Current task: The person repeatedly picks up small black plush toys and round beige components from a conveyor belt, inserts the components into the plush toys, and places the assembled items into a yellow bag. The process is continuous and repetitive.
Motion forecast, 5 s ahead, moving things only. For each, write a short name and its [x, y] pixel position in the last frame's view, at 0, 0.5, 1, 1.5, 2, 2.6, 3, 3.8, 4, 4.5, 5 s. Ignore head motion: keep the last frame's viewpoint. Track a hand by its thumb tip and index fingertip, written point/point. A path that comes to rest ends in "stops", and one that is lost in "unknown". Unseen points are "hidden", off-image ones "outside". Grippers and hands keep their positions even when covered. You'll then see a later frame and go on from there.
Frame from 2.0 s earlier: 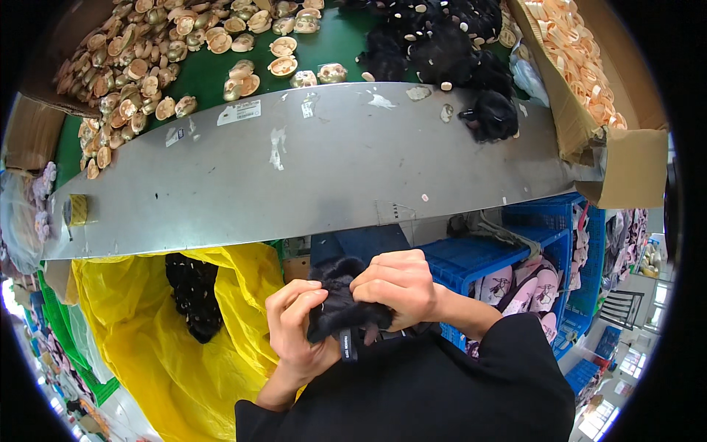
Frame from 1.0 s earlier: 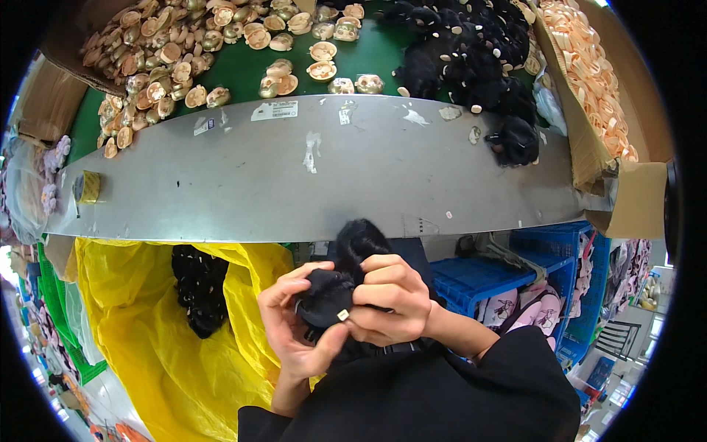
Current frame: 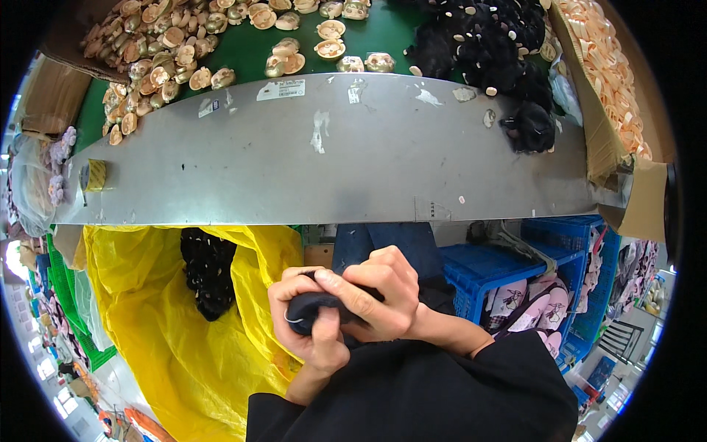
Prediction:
black plush toy: [318, 309] [334, 313] [351, 303] [316, 265] [304, 241] hidden hidden [297, 246] [317, 235] [317, 228] [299, 282]
beige slotted plastic disc: hidden hidden hidden hidden hidden hidden hidden [553, 71] [573, 66] [356, 227] [330, 280]
left hand: [329, 306]/[312, 285] [311, 312]/[324, 283] [338, 309]/[330, 278] [313, 278]/[269, 238] [297, 249]/[280, 226] [307, 209]/[293, 207] [310, 209]/[301, 209] [297, 252]/[284, 239] [319, 235]/[307, 221] [342, 232]/[333, 219] [313, 293]/[313, 274]
right hand: [334, 299]/[324, 273] [336, 317]/[335, 314] [352, 316]/[361, 291] [473, 320]/[522, 266] [616, 373]/[615, 356] [535, 33]/[543, 25] [531, 28]/[532, 28] [551, 69]/[553, 72] [560, 63]/[563, 68] [342, 247]/[335, 196] [345, 284]/[302, 268]

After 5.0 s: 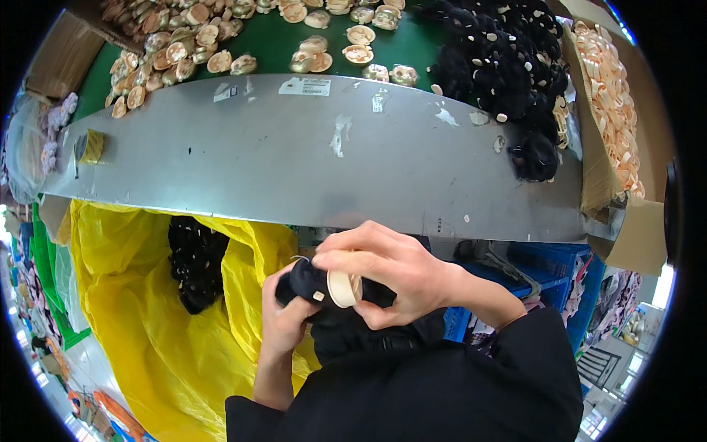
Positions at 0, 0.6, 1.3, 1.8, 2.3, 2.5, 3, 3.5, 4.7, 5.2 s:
black plush toy: [304, 285] [306, 287] [309, 302] [310, 302] [300, 258] [301, 252] [310, 242] [331, 242] [181, 312] hidden
beige slotted plastic disc: [344, 286] [335, 282] [333, 300] [337, 302] [327, 271] [315, 275] [329, 260] [343, 268] hidden hidden
left hand: [318, 297]/[318, 277] [326, 293]/[321, 281] [343, 302]/[335, 281] [325, 291]/[312, 282] [304, 263]/[294, 255] [295, 265]/[296, 246] [310, 261]/[298, 261] [331, 254]/[319, 256] [165, 326]/[161, 327] [239, 289]/[242, 286]
right hand: [356, 291]/[319, 272] [329, 242]/[327, 256] [310, 263]/[323, 260] [322, 241]/[336, 282] [307, 286]/[332, 255] [305, 288]/[341, 270] [313, 262]/[354, 274] [354, 251]/[341, 233] [322, 152]/[326, 131] [352, 56]/[358, 50]

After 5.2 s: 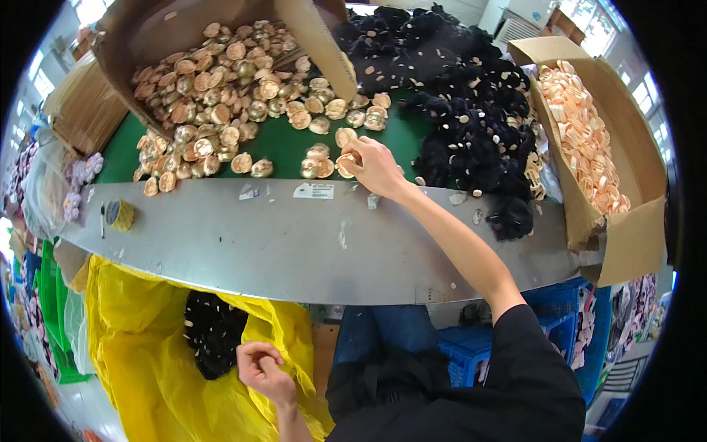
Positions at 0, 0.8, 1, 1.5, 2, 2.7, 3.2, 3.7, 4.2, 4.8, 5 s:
gold doll face shell: [347, 166] hidden hidden hidden hidden hidden hidden [376, 334] [361, 324] [363, 336] [372, 339]
black plush toy: [422, 107] [410, 131] [418, 123] [397, 112] [338, 313] [324, 326] [333, 318] [295, 328] [302, 340] [310, 346] [314, 354]
left hand: [264, 353]/[268, 349] [331, 319]/[326, 315] [323, 298]/[324, 296] [304, 327]/[292, 313] [349, 317]/[335, 299] [329, 332]/[314, 317] [335, 367]/[320, 331] [293, 337]/[280, 305] [292, 334]/[287, 313] [308, 345]/[293, 320] [308, 350]/[292, 325]
right hand: [348, 159]/[353, 152] [414, 146]/[424, 138] [419, 147]/[428, 140] [406, 121]/[406, 116] [368, 301]/[358, 288] [343, 336]/[337, 329] [340, 337]/[339, 330] [389, 307]/[364, 312] [360, 328]/[344, 308] [358, 347]/[350, 323] [361, 344]/[352, 319]

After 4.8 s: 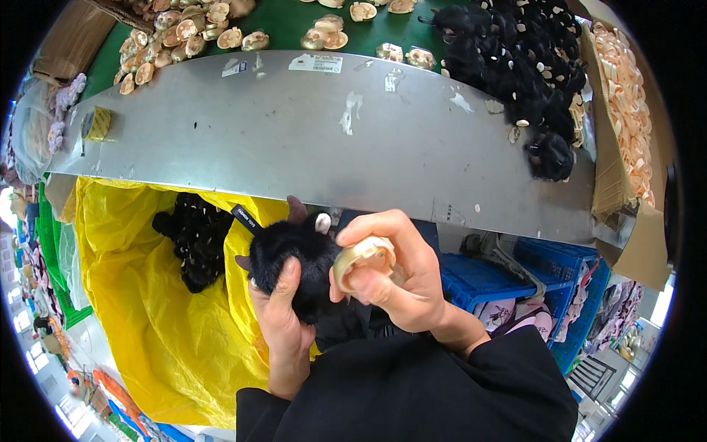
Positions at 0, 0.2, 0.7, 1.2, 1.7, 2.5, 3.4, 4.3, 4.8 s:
gold doll face shell: [365, 263] [376, 268] [361, 264] [367, 263] [355, 266] [372, 266] [358, 268] [318, 256] [362, 265]
black plush toy: [292, 263] [296, 275] [293, 273] [298, 275] [295, 273] [292, 276] [291, 275] [289, 243] [315, 260]
left hand: [287, 263]/[273, 226] [287, 270]/[271, 233] [295, 272]/[279, 234] [307, 285]/[284, 240] [308, 280]/[284, 251] [288, 277]/[278, 240] [294, 276]/[284, 246] [312, 256]/[297, 238] [326, 271]/[319, 251]
right hand: [354, 278]/[347, 239] [359, 272]/[350, 233] [345, 264]/[341, 229] [350, 268]/[340, 237] [333, 265]/[338, 240] [351, 268]/[342, 220] [353, 279]/[336, 239] [307, 280]/[294, 238] [332, 277]/[344, 241]

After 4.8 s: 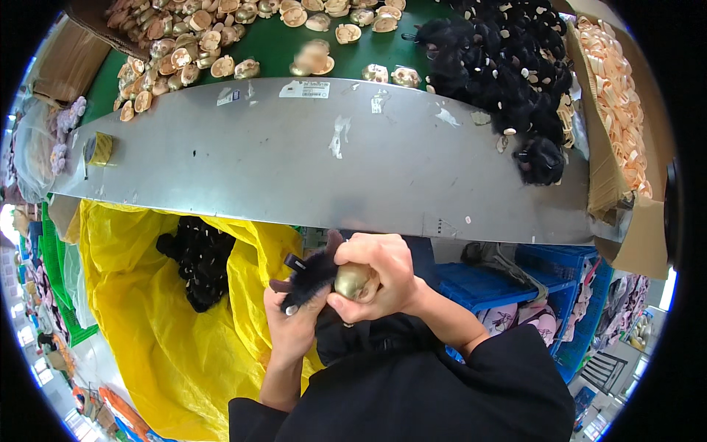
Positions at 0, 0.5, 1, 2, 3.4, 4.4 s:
gold doll face shell: [355, 282] [367, 260] [380, 273] [362, 264] [354, 294] hidden
black plush toy: [312, 278] [336, 292] [340, 294] [323, 264] [337, 280] [365, 290]
left hand: [322, 288]/[315, 270] [319, 313]/[329, 263] [349, 333]/[346, 280] [333, 277]/[328, 260] [339, 295]/[323, 278] [398, 309]/[346, 295]
right hand: [328, 294]/[337, 261] [342, 282]/[343, 253] [373, 290]/[355, 252] [342, 275]/[354, 236] [357, 324]/[341, 284] [374, 299]/[393, 285]

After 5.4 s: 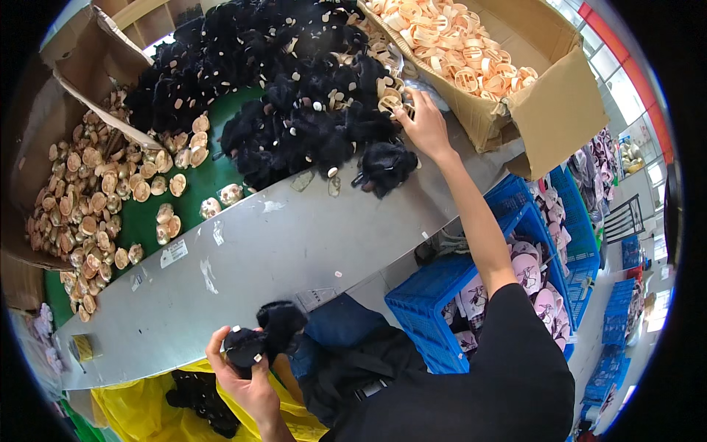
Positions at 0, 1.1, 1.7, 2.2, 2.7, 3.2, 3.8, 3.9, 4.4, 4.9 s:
black plush toy: [258, 340] [263, 396] [243, 380] [237, 354] [219, 373] [219, 380] [201, 417] hidden hidden hidden
beige slotted plastic disc: [398, 105] [243, 389] [237, 388] [245, 364] [233, 384] hidden hidden hidden hidden hidden
left hand: [265, 347]/[237, 332] [267, 390]/[251, 386] [236, 381]/[221, 381] [239, 372]/[241, 376] [233, 380]/[226, 387] [234, 392]/[224, 397] [212, 436]/[199, 433] [206, 409]/[194, 403] [233, 342]/[228, 343] [201, 354]/[206, 356]
right hand: [394, 111]/[404, 95] [229, 377]/[221, 372] [205, 365]/[230, 372] [230, 374]/[243, 351] [218, 375]/[214, 364] [210, 372]/[208, 363] [240, 230]/[237, 226] [213, 210]/[212, 203] [176, 207]/[166, 206] [321, 146]/[323, 145]

